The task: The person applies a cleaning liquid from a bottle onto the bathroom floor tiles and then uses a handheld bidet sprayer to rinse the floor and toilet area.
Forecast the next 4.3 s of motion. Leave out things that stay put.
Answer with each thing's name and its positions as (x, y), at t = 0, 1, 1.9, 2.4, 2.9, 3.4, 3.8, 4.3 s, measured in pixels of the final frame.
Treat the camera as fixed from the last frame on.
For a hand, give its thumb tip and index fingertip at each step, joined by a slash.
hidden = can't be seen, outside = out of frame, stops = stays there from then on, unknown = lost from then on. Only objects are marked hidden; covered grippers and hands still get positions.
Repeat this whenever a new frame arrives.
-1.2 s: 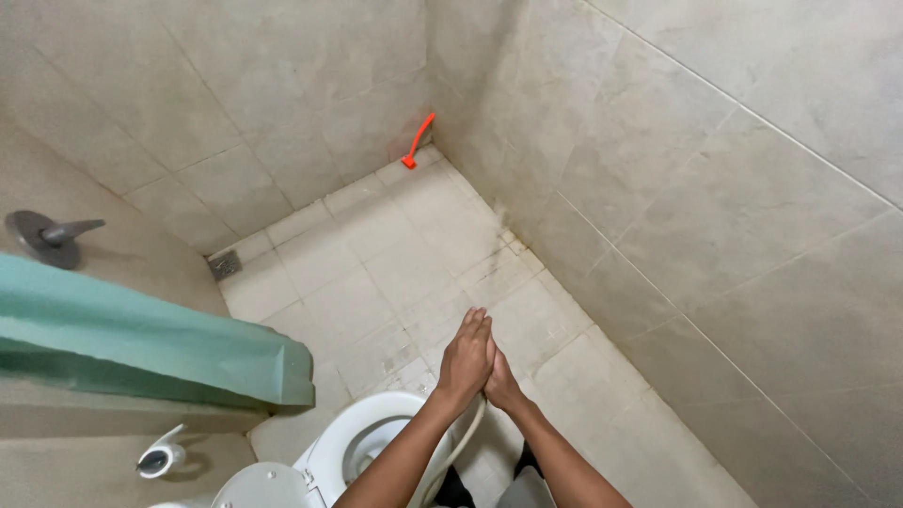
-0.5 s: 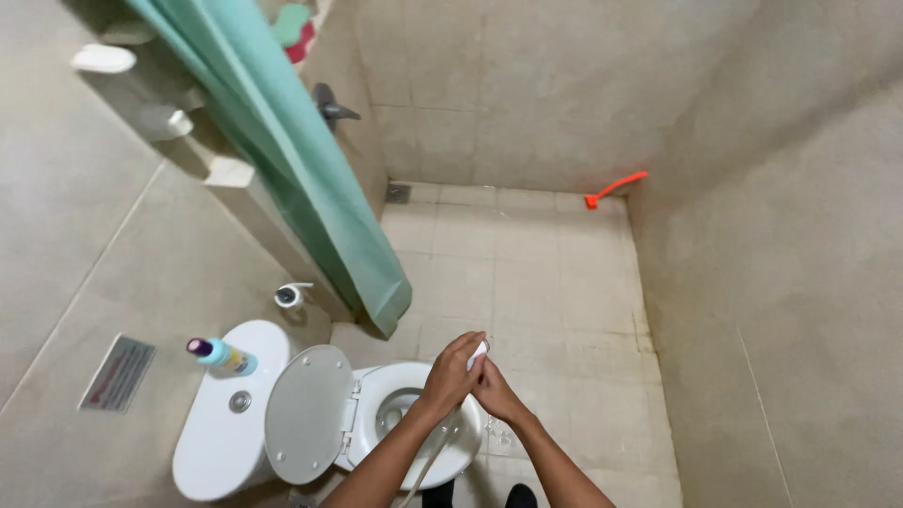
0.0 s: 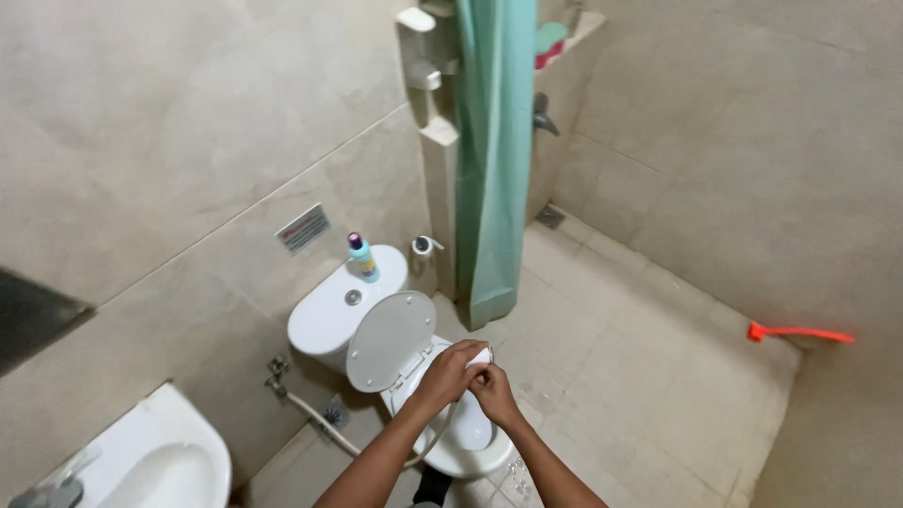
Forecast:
white handheld bidet sprayer with hose: (480, 360) (347, 405) (298, 385) (298, 380) (306, 388) (302, 384) (295, 381) (293, 381)
left hand: (482, 361)/(484, 342) (340, 417)/(352, 393) (310, 390)/(297, 384) (288, 386)/(285, 375) (300, 394)/(291, 381) (299, 392)/(290, 378) (294, 384)/(296, 378) (294, 386)/(288, 381)
right hand: (467, 377)/(470, 378) (342, 425)/(339, 405) (286, 389)/(289, 379) (292, 387)/(293, 372) (297, 392)/(298, 375) (296, 390)/(296, 374) stops

